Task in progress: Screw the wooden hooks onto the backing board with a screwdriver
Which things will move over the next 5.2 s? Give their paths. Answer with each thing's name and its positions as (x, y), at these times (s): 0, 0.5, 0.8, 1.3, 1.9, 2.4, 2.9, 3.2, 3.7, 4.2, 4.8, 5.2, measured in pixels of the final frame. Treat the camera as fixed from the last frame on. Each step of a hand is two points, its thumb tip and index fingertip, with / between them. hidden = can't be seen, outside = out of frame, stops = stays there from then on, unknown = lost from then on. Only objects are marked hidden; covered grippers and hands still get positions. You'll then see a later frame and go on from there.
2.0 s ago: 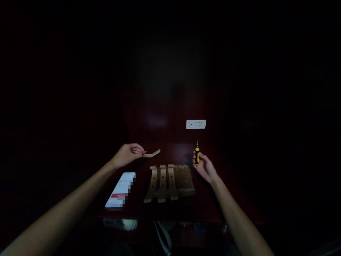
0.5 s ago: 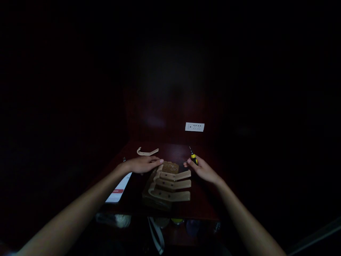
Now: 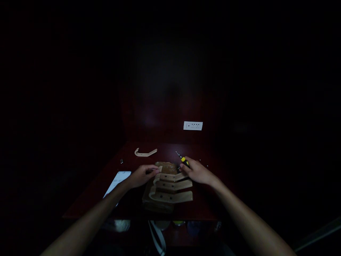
yellow and black screwdriver: (183, 159) (185, 154) (187, 151) (176, 168) (174, 171) (173, 169) (180, 153) (184, 154) (177, 160) (177, 161) stops
wooden backing board with three hooks: (163, 187) (164, 188) (165, 187) (166, 192) (164, 194) (164, 192) stops
left hand: (160, 171)/(162, 171) (168, 164)/(170, 168) (174, 160)/(177, 163) (171, 172)/(174, 171) (169, 174)/(174, 173) (170, 175)/(173, 175) (173, 177)/(176, 176) stops
right hand: (181, 165)/(181, 166) (183, 160)/(183, 160) (184, 156)/(184, 158) (177, 171)/(177, 173) (176, 173)/(175, 174) (173, 176)/(177, 175) (183, 154)/(182, 153) (181, 155)/(186, 157) (175, 161)/(178, 163) (175, 162)/(178, 163) (177, 168)/(177, 168) (178, 171)/(176, 169)

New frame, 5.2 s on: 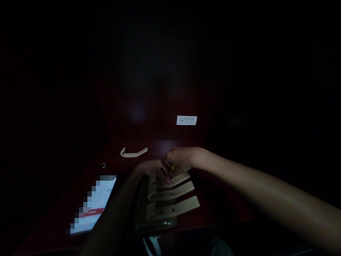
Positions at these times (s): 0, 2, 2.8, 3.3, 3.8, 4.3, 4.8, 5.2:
yellow and black screwdriver: (172, 166) (170, 172) stops
right hand: (175, 177)/(173, 173) (172, 175)/(172, 174) (166, 170)/(172, 166) (167, 170)/(172, 165) (169, 169)/(174, 165) (166, 168)/(168, 164) (168, 171)/(171, 167) (169, 172)/(168, 166)

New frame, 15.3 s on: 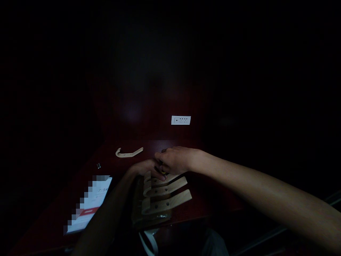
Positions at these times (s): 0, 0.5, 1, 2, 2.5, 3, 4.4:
yellow and black screwdriver: (163, 167) (164, 167) (164, 166) (163, 168) (163, 164) stops
right hand: (161, 168)/(160, 162) (162, 169)/(160, 164) (161, 167)/(160, 164) (160, 167)/(160, 163) (160, 160)/(155, 162) (168, 159)/(160, 161) (166, 161)/(157, 159)

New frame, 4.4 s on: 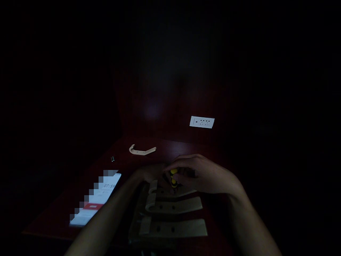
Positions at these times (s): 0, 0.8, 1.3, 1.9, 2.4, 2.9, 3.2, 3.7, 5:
yellow and black screwdriver: (174, 178) (153, 213) (156, 232) (159, 246) (185, 168) (178, 174) (178, 175) (178, 174) (174, 183)
wooden backing board with three hooks: (159, 209) (153, 209) (149, 210) (155, 207) (159, 210) stops
right hand: (176, 177)/(165, 171) (158, 200)/(143, 204) (159, 230)/(154, 225) (161, 248)/(150, 230) (185, 176)/(182, 172) (177, 177)/(175, 175) (177, 178)/(175, 175) (177, 178)/(175, 175) (172, 184)/(179, 176)

